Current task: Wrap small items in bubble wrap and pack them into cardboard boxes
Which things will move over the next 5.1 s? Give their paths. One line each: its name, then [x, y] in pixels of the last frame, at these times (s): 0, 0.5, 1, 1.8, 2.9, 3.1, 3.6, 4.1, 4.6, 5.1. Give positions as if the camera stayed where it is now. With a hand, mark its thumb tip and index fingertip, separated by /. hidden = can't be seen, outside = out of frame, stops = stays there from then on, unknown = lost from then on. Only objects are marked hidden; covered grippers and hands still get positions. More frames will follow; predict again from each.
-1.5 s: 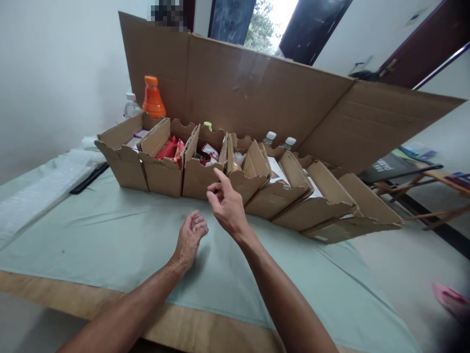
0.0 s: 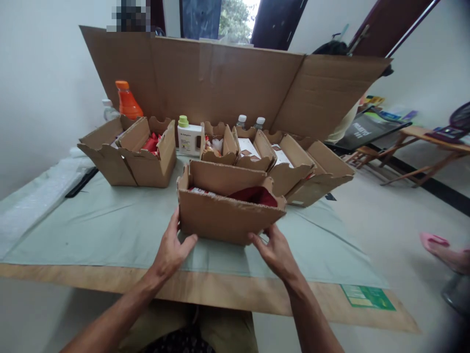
cardboard box with dark red and white pouch: [228, 206] [243, 188] [236, 187] stops
long bubble wrap strip: [35, 203] [35, 203] [35, 200] [104, 245] [215, 250] [216, 248] [213, 251] [177, 261] [172, 236] [174, 230]
left hand: [195, 232]/[183, 204] [197, 248]/[202, 225] [35, 228]/[33, 220] [118, 223]/[115, 229] [167, 230]/[166, 220] [167, 233]/[166, 230] [163, 239]/[158, 215] [175, 201]/[180, 184] [142, 307]/[160, 263] [155, 256]/[161, 234]
right hand: [249, 231]/[251, 218] [254, 223]/[255, 218] unknown

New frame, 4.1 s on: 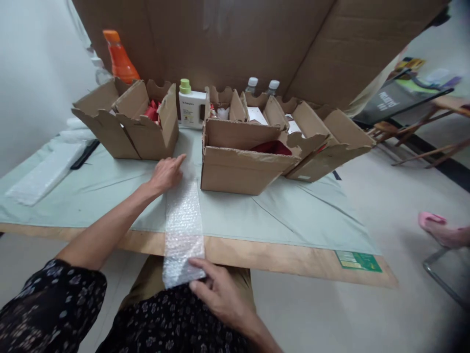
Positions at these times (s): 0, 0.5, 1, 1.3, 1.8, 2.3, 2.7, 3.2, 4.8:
long bubble wrap strip: [184, 227] [177, 204] [176, 200] [174, 200] [176, 203] [174, 207] [173, 206] [173, 206] hidden
left hand: [179, 174]/[184, 157] [155, 261]/[168, 227] [163, 223]/[168, 204] [166, 228]/[166, 209] [166, 221]/[171, 214] [166, 228]/[172, 217] [168, 228]/[172, 214] [160, 215]/[158, 205] [211, 180]/[216, 177]
right hand: [193, 282]/[187, 259] [183, 261]/[181, 237] [193, 244]/[182, 230] [190, 235]/[182, 229] [195, 228]/[190, 218] [189, 227]/[183, 221] [188, 227]/[182, 221] [187, 220]/[182, 212] unknown

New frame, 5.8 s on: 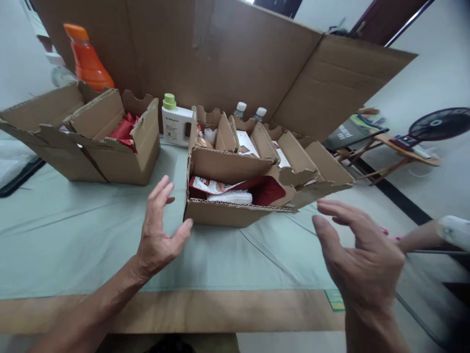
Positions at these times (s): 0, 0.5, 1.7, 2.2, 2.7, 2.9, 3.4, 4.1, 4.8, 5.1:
cardboard box with dark red and white pouch: [236, 193] [234, 211] [178, 213] [187, 198] [167, 196] [161, 194] [162, 171] [163, 140] stops
cardboard box with bright red snack bags: [120, 138] [120, 138] [120, 138] [120, 138] [120, 138] [120, 138] [120, 138] [120, 138] [116, 138] [90, 173]
long bubble wrap strip: [231, 198] [230, 218] [175, 211] [172, 198] [156, 190] [153, 187] [156, 162] [162, 132] stops
left hand: [189, 219]/[175, 184] [200, 245]/[189, 213] [153, 238]/[131, 209] [159, 216]/[158, 195] [145, 204]/[155, 191] [127, 215]/[147, 203] [150, 205]/[149, 195] [160, 199]/[155, 181] [131, 229]/[136, 217] [55, 225]/[48, 210]
right hand: [307, 213]/[307, 203] [255, 241]/[255, 237] [216, 245]/[224, 215] [205, 245]/[210, 214] [193, 244]/[189, 224] [185, 232]/[186, 224] [188, 229]/[184, 211] [187, 231]/[180, 221] [122, 152]/[116, 138] [118, 195]/[107, 197]

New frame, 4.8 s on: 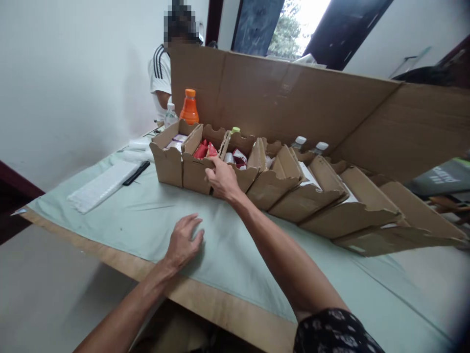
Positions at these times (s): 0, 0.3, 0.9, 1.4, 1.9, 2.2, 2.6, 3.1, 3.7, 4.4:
cardboard box with bright red snack bags: [203, 160] [196, 183] [250, 260] [283, 219] [288, 216] stops
wide bubble wrap sheet: [103, 185] [103, 185] [103, 185] [103, 185] [103, 185] [106, 180] [102, 190] [233, 277] [253, 305] [266, 317]
left hand: [200, 231]/[202, 222] [163, 213]/[157, 202] [202, 273]/[192, 244] [236, 227]/[232, 208] [159, 236]/[162, 227] [104, 202]/[104, 196] [93, 193]/[95, 194] [284, 322]/[277, 307] [211, 301]/[230, 277] [235, 285]/[232, 265]
right hand: [209, 171]/[205, 160] [212, 201]/[202, 201] [285, 324]/[281, 283] [290, 257]/[289, 246] [287, 254]/[289, 252] [288, 253]/[290, 252] [290, 253]/[290, 250] [284, 297]/[275, 274] [293, 297]/[280, 290] [313, 310]/[304, 305]

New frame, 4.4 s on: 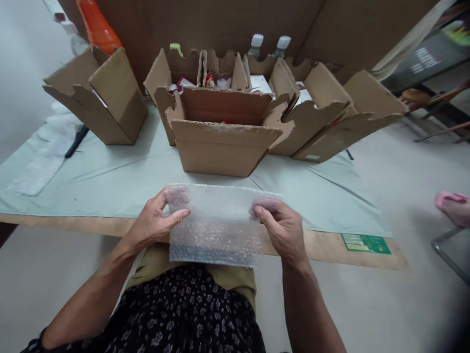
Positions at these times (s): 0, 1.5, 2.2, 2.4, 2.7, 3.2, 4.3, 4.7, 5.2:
wide bubble wrap sheet: [217, 224] [211, 218] [217, 204] [220, 202] [219, 202] [214, 210] [203, 224] [214, 221] [214, 218]
left hand: [186, 208]/[186, 194] [177, 251]/[194, 226] [188, 201]/[191, 181] [188, 199]/[190, 181] [189, 199]/[186, 194] [189, 214]/[179, 188] [195, 245]/[197, 249] [194, 266]/[199, 235] [203, 232]/[205, 235]
right hand: [255, 207]/[251, 207] [247, 247]/[233, 235] [250, 207]/[250, 208] [248, 201]/[251, 196] [246, 202]/[248, 200] [249, 204]/[250, 189] [223, 261]/[205, 245] [234, 249]/[222, 241] [245, 243]/[240, 232]

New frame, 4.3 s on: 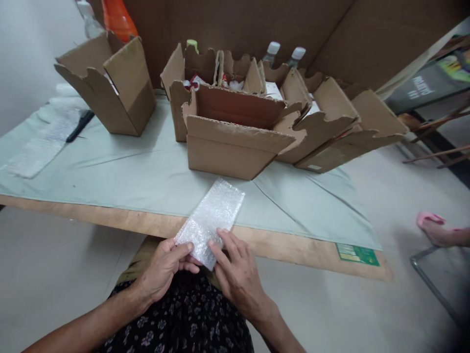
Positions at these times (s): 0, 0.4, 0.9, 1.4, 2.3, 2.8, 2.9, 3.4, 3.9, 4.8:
wide bubble wrap sheet: [211, 222] [220, 219] [219, 216] [218, 210] [212, 204] [204, 221] [206, 224] [227, 212] [299, 114] hidden
left hand: [199, 242]/[198, 246] [195, 263]/[203, 233] [206, 230]/[208, 234] [204, 226]/[205, 210] [203, 208]/[205, 196] [211, 227]/[212, 213] [210, 227]/[209, 216] [224, 220]/[229, 202] [220, 198]/[226, 196] [220, 202]/[228, 199]
right hand: [223, 261]/[208, 244] [235, 250]/[224, 240] [247, 245]/[244, 233] [225, 236]/[215, 226] [222, 220]/[214, 211] [217, 229]/[209, 221] [218, 232]/[214, 222] [240, 219]/[231, 209] [305, 113]/[305, 119] [248, 130]/[254, 131]

